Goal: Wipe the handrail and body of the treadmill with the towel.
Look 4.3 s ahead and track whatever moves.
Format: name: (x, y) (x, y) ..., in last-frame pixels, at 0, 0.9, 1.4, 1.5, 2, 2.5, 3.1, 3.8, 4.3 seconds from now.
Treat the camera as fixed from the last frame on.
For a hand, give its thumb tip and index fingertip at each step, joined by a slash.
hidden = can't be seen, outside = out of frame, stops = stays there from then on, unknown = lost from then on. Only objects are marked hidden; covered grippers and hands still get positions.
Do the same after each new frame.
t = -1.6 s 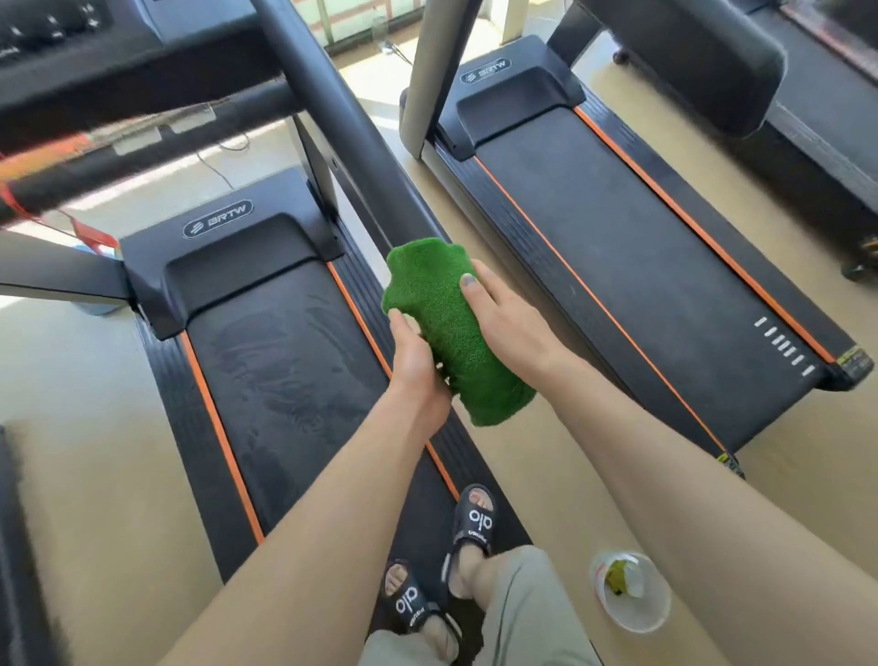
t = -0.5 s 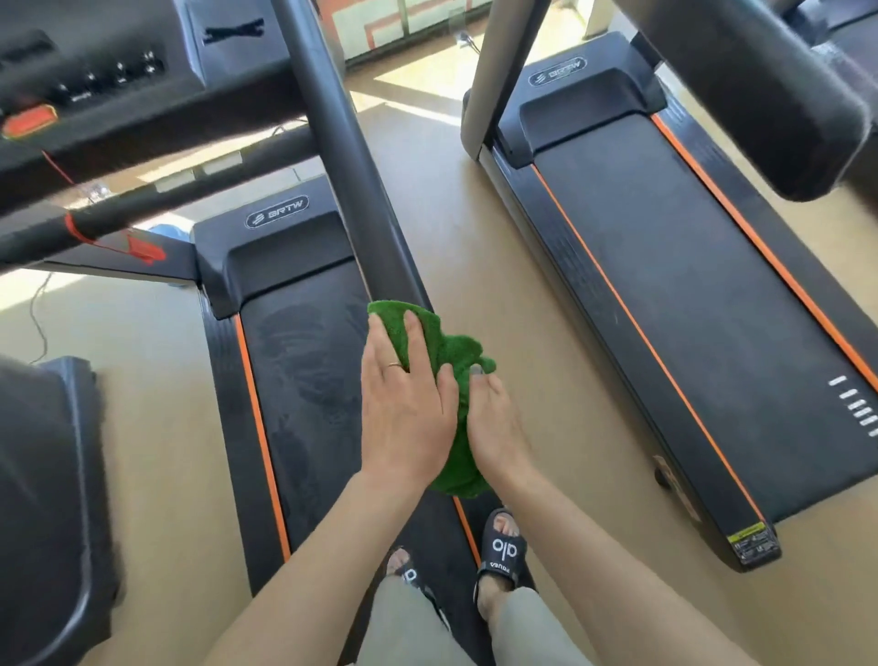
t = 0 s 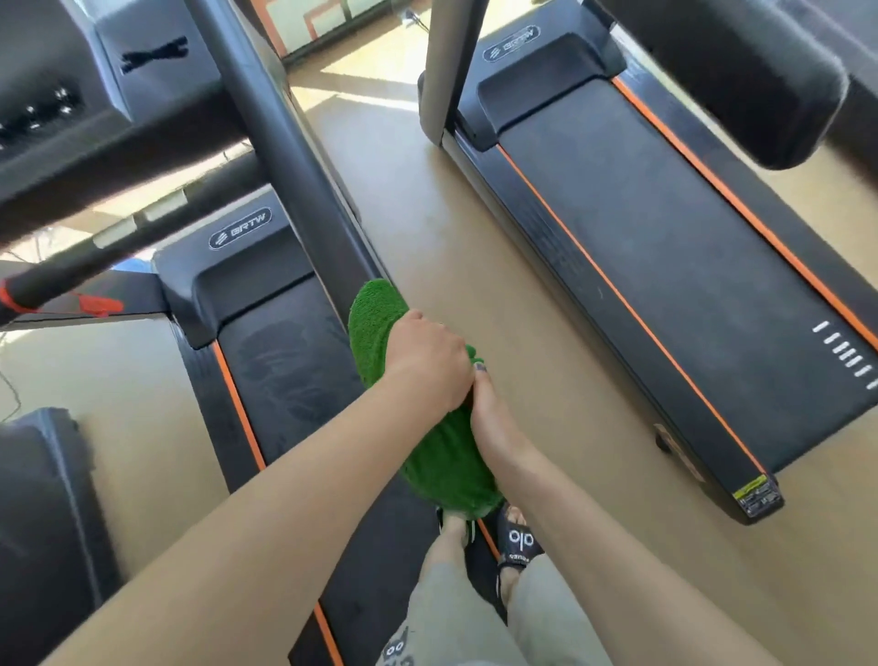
green towel: (423, 412) (432, 401) (686, 282) (706, 267) (771, 104) (753, 85) (748, 64) (704, 19) (751, 75)
left hand: (468, 350)/(441, 350) (464, 324)/(452, 333) (721, 224)/(663, 242) (759, 206)/(704, 210) (802, 20)/(757, 33) (775, 21)/outside outside outside (755, 37)/(698, 28)
right hand: (471, 355)/(439, 376) (492, 342)/(458, 360) (760, 218)/(727, 259) (804, 196)/(786, 238) (877, 16)/(877, 22) (806, 24)/(783, 49) (748, 10)/(710, 35) outside (778, 43)/(761, 12)

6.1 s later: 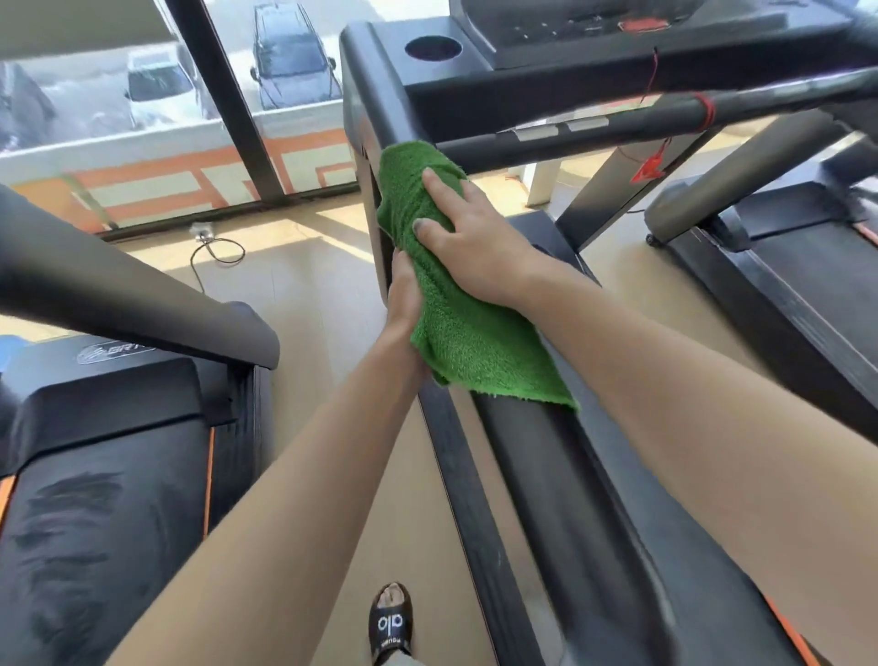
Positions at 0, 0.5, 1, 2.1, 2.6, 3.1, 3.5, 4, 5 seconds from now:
green towel: (464, 302) (529, 441) (491, 353) (413, 193) (388, 112) (384, 106) (410, 96) (409, 87) (428, 83)
right hand: (421, 217)/(430, 166) (509, 380)/(511, 308) (454, 266)/(462, 210) (381, 101)/(393, 84) (352, 18)/(378, 16) (362, 23)/(381, 17) (418, 15)/(439, 12) (438, 27)/(460, 56) (457, 73)/(462, 75)

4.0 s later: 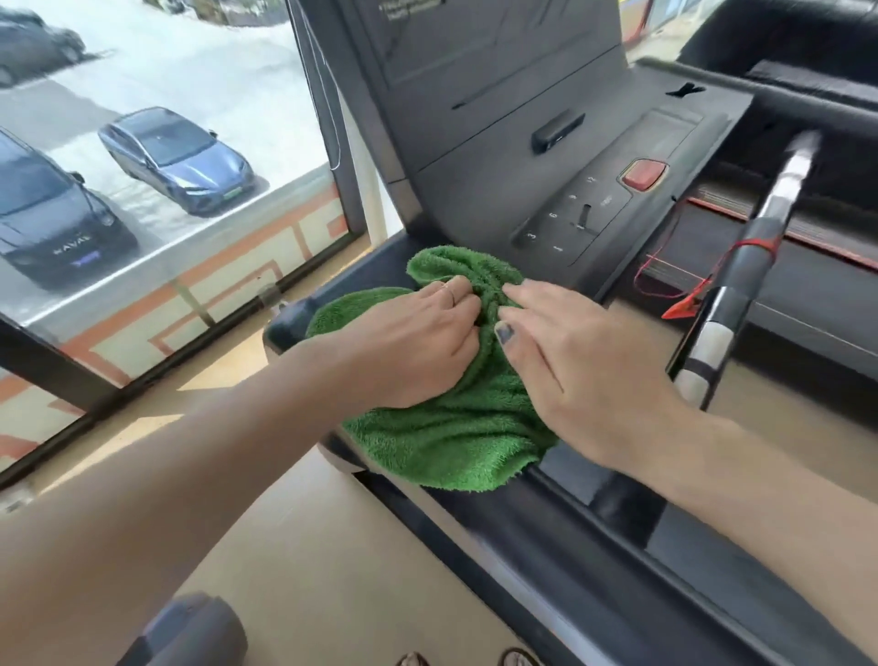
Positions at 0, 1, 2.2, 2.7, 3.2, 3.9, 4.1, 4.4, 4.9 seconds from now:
green towel: (453, 391) (493, 384) (601, 499) (595, 516) (614, 524) (704, 557) (675, 543) (637, 503) (687, 415)
left hand: (472, 310)/(461, 327) (482, 330)/(454, 359) (669, 519)/(602, 465) (668, 524)/(610, 469) (667, 528)/(607, 484) (751, 553)/(668, 480) (720, 499)/(635, 445) (669, 414)/(607, 440) (662, 387)/(597, 399)
right hand: (507, 325)/(506, 318) (554, 371)/(542, 357) outside/(730, 656) outside outside outside/(869, 535) outside/(797, 413) (705, 381)/(709, 423) (702, 304)/(716, 312)

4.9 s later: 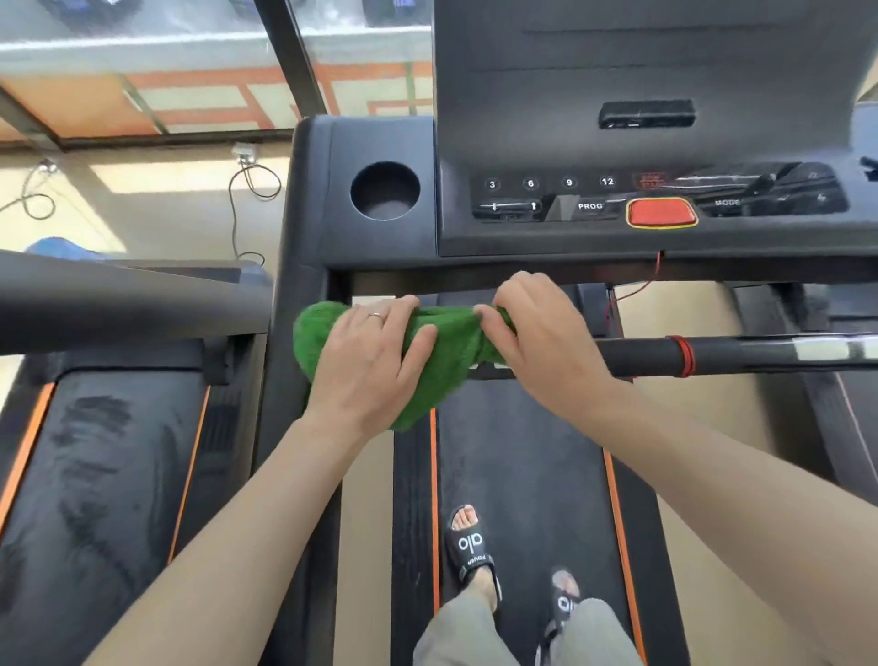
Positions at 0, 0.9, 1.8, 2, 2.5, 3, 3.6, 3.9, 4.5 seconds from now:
green towel: (418, 350) (465, 380) (364, 366) (398, 343) (382, 362) (400, 354) (379, 368) (419, 353) (442, 362)
left hand: (424, 325)/(411, 310) (433, 397)/(423, 382) (292, 322)/(293, 293) (288, 324)/(294, 294) (285, 324)/(294, 295) (286, 322)/(296, 295) (293, 323)/(296, 296) (290, 327)/(294, 296) (307, 331)/(290, 301)
right hand: (489, 301)/(509, 322) (482, 405)/(490, 382) (366, 399)/(375, 372) (396, 361)/(378, 350) (353, 392)/(359, 339) (383, 348)/(369, 358) (371, 401)/(383, 383) (486, 370)/(463, 357) (484, 369)/(468, 343)

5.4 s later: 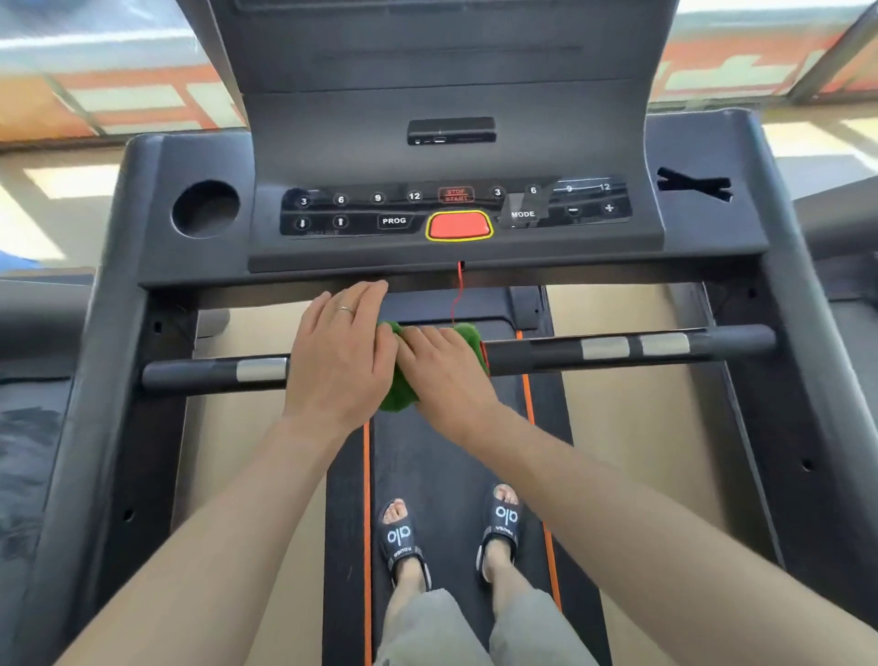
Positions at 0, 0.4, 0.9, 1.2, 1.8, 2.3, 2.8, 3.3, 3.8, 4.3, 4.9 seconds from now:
green towel: (418, 360) (540, 329) (549, 327) (547, 353) (502, 374) (488, 364) (650, 352) (615, 354) (598, 361) (707, 374) (677, 348)
left hand: (376, 319)/(375, 285) (437, 291)/(429, 267) (476, 376)/(476, 339) (502, 376)/(497, 340) (491, 379)/(473, 348) (480, 380)/(468, 349) (484, 376)/(466, 355) (478, 374)/(465, 359) (588, 378)/(582, 337) (598, 363)/(596, 347) (601, 361)/(599, 346)
right hand: (428, 385)/(404, 351) (581, 324)/(552, 280) (588, 316)/(565, 285) (526, 349)/(557, 331) (511, 386)/(509, 342) (505, 390)/(497, 349) (673, 367)/(676, 334) (647, 374)/(638, 335) (624, 371)/(615, 339) (745, 368)/(721, 351) (714, 353)/(702, 331)

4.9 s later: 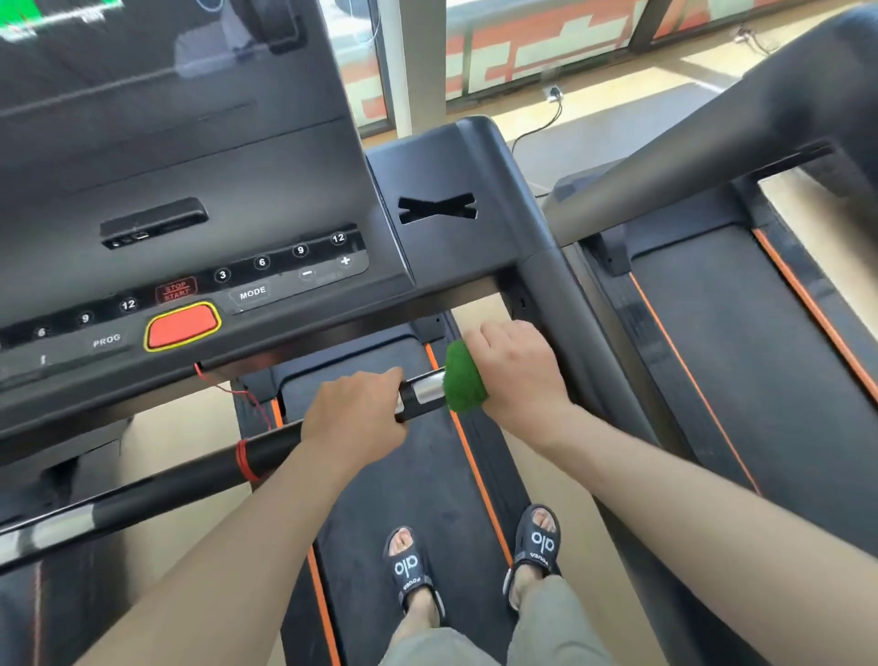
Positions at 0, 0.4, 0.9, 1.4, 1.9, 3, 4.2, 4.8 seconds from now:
green towel: (466, 375) (468, 357) (488, 211) (478, 200) (446, 165) (440, 167) (541, 298) (601, 382)
left hand: (396, 411)/(393, 394) (437, 433)/(417, 374) (422, 188)/(411, 191) (444, 209)/(442, 181) (441, 149)/(423, 116) (434, 145)/(415, 113) (528, 317)/(521, 324) (605, 385)/(554, 344)
right hand: (504, 369)/(484, 352) (465, 373)/(446, 342) (527, 191)/(549, 133) (511, 213)/(513, 211) (448, 150)/(444, 121) (451, 140)/(444, 109) (560, 282)/(539, 254) (642, 399)/(619, 358)

